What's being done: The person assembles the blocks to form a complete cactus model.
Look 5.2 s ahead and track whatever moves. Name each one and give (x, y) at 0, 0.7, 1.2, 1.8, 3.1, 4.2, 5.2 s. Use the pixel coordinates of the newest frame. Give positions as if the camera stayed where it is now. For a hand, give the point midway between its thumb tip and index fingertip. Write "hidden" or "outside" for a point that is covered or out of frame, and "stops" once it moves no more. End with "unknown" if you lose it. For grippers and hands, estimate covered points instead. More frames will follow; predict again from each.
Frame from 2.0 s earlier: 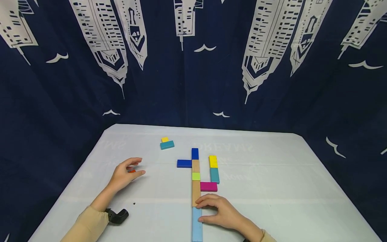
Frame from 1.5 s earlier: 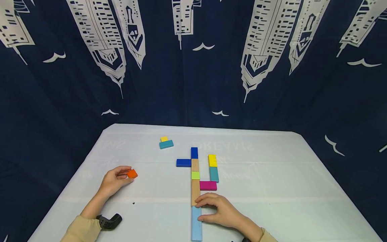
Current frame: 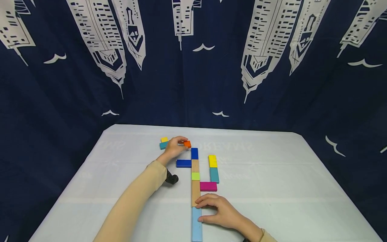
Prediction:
teal rectangular block: (165, 145) (165, 145) (165, 145) (165, 145) hidden (166, 145) (173, 153)
left hand: (192, 144) (199, 145) (200, 145) (199, 145) (180, 134) (166, 146) (175, 156)

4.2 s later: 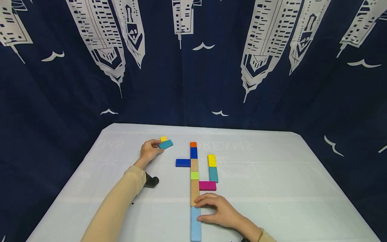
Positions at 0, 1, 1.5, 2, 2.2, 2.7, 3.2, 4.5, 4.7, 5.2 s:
teal rectangular block: (166, 145) (173, 153) (172, 153) (173, 154) (173, 153) (176, 152) stops
left hand: (166, 146) (174, 155) (175, 153) (174, 151) (176, 152) (179, 151) (180, 150) (176, 142) (171, 138) (166, 138)

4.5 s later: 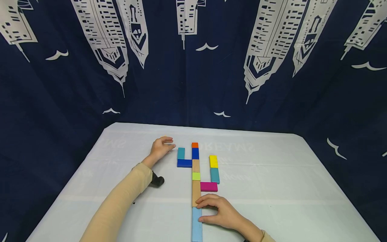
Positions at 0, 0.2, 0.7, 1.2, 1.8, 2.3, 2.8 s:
small yellow square block: (165, 140) (165, 140) (166, 140) (165, 139) (172, 139) (179, 142) (181, 144)
left hand: (178, 142) (173, 138) (168, 139) (167, 139) (174, 140) (181, 142) (184, 145)

